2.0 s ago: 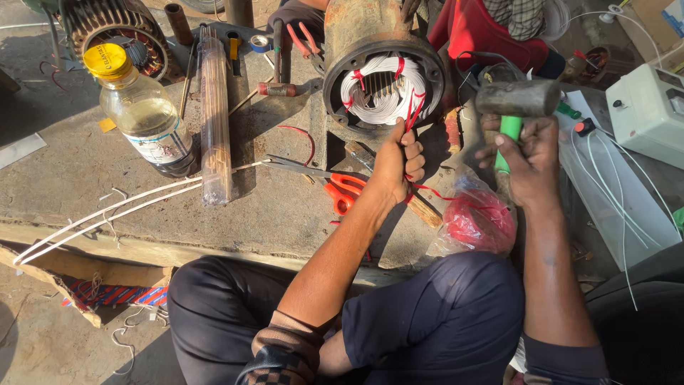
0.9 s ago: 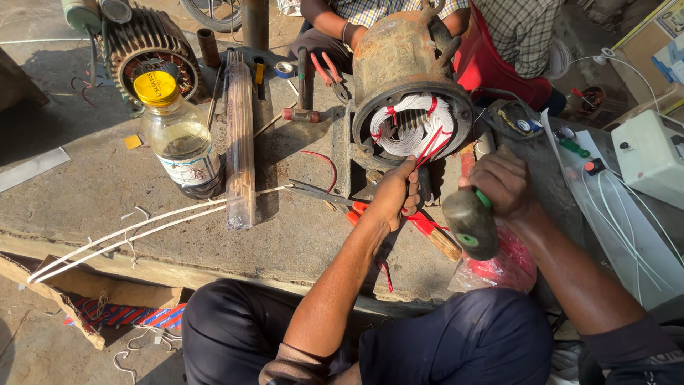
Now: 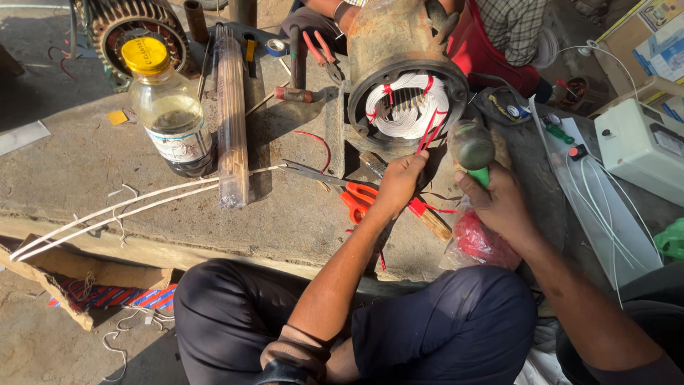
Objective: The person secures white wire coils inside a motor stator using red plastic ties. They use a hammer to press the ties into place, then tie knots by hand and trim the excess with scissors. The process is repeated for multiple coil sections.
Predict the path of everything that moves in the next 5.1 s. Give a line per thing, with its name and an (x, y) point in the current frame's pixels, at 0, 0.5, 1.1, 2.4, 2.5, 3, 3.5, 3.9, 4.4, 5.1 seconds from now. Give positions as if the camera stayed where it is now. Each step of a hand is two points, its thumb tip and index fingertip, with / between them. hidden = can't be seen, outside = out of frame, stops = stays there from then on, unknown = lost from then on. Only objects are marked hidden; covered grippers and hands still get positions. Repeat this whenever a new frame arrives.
mallet with green handle: (473, 153) (403, 125) (414, 135) (378, 186) (428, 123) (482, 150) (530, 165) (505, 134) (484, 136) (433, 122)
long red plastic tie: (430, 134) (430, 145) (444, 154) (426, 147) (424, 151) (429, 169) (447, 151) (449, 148) (436, 153) (429, 152)
left hand: (427, 153)/(422, 181) (444, 177)/(438, 173) (457, 187)/(450, 185) (438, 179)/(427, 179) (438, 182)/(427, 182) (439, 195)/(429, 192) (452, 194)/(436, 191) (451, 192)/(432, 187) (438, 190)/(417, 181) (444, 190)/(423, 182)
right hand: (460, 178)/(465, 169) (417, 147)/(452, 143) (424, 154)/(455, 170) (399, 186)/(421, 170) (425, 145)/(454, 162) (455, 173)/(462, 160) (489, 162)/(490, 150) (482, 156)/(480, 151) (467, 150)/(468, 154) (438, 148)/(475, 138)

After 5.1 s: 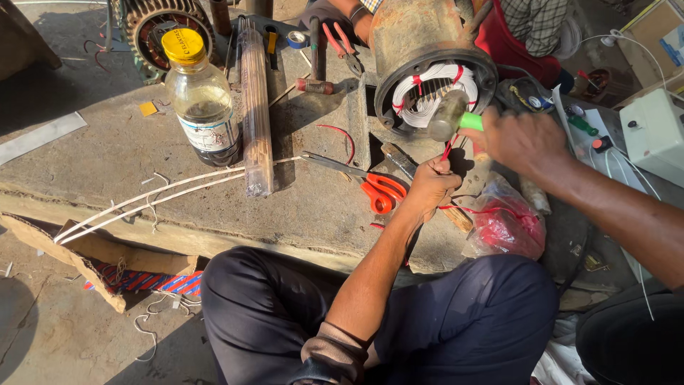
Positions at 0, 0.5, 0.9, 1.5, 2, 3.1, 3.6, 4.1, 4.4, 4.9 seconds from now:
mallet with green handle: (455, 118) (524, 126) (549, 142) (533, 144) hidden (556, 185) stops
long red plastic tie: (448, 150) (453, 146) (462, 144) (471, 139) (464, 145) (484, 132) (480, 130) (481, 132) (477, 131) (473, 136)
left hand: (462, 188)/(441, 179) (461, 189)/(440, 182) (463, 193)/(445, 184) (460, 162)/(460, 181) (461, 156)/(470, 177) (463, 147)/(459, 175) (453, 101)/(458, 133) (467, 126)/(464, 134) (465, 136)/(465, 139) (460, 130)/(465, 137)
right hand: (458, 146)/(495, 135) (519, 142)/(521, 145) (522, 155)/(501, 154) (528, 160)/(530, 170) (476, 126)/(462, 138) (500, 141)/(500, 146) (470, 156)/(477, 156) (503, 121)/(492, 119) (488, 119)/(489, 119) (491, 120)/(494, 120)

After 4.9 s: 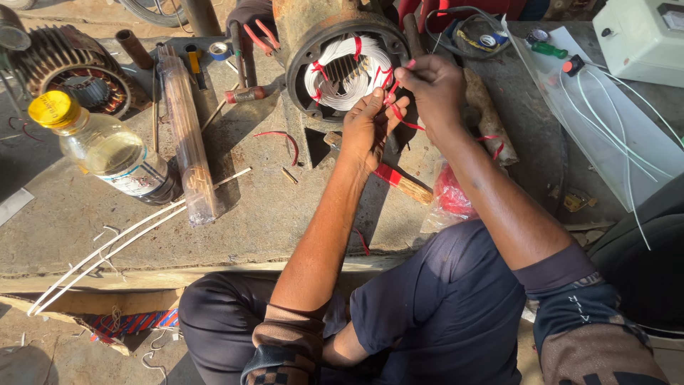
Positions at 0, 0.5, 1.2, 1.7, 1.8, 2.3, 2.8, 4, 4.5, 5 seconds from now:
long red plastic tie: (390, 94) (385, 87) (389, 86) (400, 72) (393, 73) (401, 80) (398, 87) (382, 120) (405, 139) (390, 75)
left hand: (376, 91)/(387, 96) (387, 101)/(387, 100) (391, 99)/(370, 132) (392, 109)/(365, 128) (386, 77)/(380, 111) (403, 117)/(381, 133) (376, 71)/(365, 81) (382, 173)/(368, 159) (404, 92)/(381, 61) (368, 66)/(366, 92)
right hand: (400, 72)/(405, 70) (396, 82)/(387, 85) (404, 63)/(417, 98) (405, 81)/(413, 89) (407, 68)/(414, 90) (434, 49)/(447, 68) (398, 109)/(403, 127) (401, 102)/(423, 113) (415, 107)/(429, 105) (403, 101)/(422, 105)

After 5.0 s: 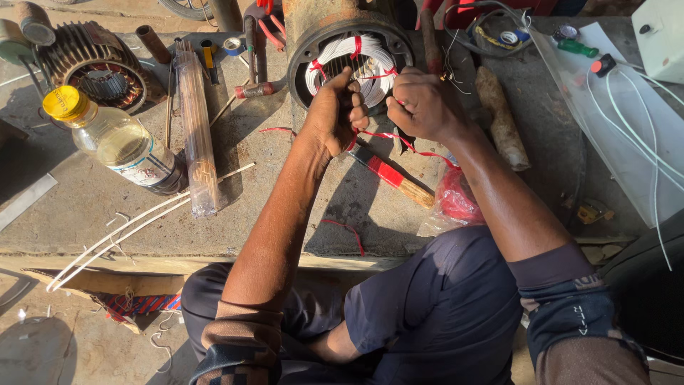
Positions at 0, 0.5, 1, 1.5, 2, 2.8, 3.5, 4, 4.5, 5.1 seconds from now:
long red plastic tie: (376, 77) (381, 103) (395, 72) (396, 75) (399, 71) (392, 90) (385, 81) (387, 78) (398, 75) (398, 68)
left hand: (355, 67)/(354, 94) (360, 99)/(344, 125) (386, 72)/(380, 88) (386, 67)/(374, 100) (383, 88)/(368, 109) (384, 108)/(382, 111) (371, 84)/(363, 66) (376, 98)/(368, 66) (390, 89)/(384, 72) (375, 84)/(358, 109)
right hand: (388, 105)/(407, 109) (397, 99)/(416, 108) (401, 67)/(408, 81) (404, 75)/(416, 93) (425, 49)/(433, 63) (395, 102)/(395, 97) (391, 91)/(382, 82) (388, 81)/(388, 77) (395, 80)/(398, 78) (436, 34)/(439, 36)

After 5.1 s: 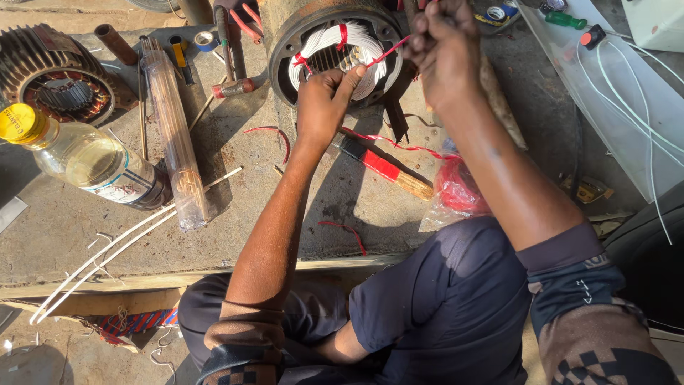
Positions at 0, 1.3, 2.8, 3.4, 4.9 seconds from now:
long red plastic tie: (387, 53) (392, 59) (351, 137) (327, 128) (327, 128)
left hand: (365, 72)/(347, 101) (388, 89)/(361, 97) (337, 203)/(342, 205) (305, 246)/(296, 237) (303, 248)/(335, 235)
right hand: (427, 13)/(430, 15) (403, 46)/(419, 56) (389, 252)/(352, 231) (395, 185)/(385, 160) (308, 263)/(301, 238)

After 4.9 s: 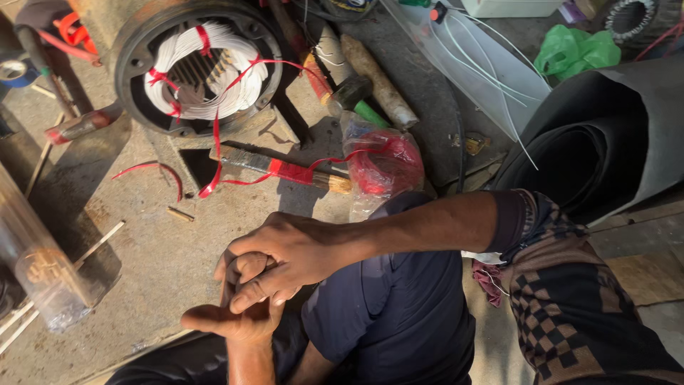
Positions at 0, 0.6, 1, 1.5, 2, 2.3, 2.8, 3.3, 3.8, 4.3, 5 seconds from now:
left hand: (232, 291)/(263, 261) (183, 322)/(244, 291) (176, 375)/(213, 279) outside/(165, 305) (125, 381)/(186, 308) (166, 381)/(211, 302) (201, 356)/(244, 298) (187, 340)/(237, 284) (242, 312)/(236, 255) (245, 290)/(248, 251) (242, 294)/(208, 232)
right hand: (249, 308)/(226, 281) (240, 297)/(248, 274) (232, 305)/(232, 280) (232, 294)/(230, 300) (243, 330)/(227, 305) (240, 319)/(248, 298) (233, 334)/(231, 309) (228, 318)/(213, 282) (245, 275)/(200, 245) (248, 287)/(215, 262) (251, 349)/(210, 324)

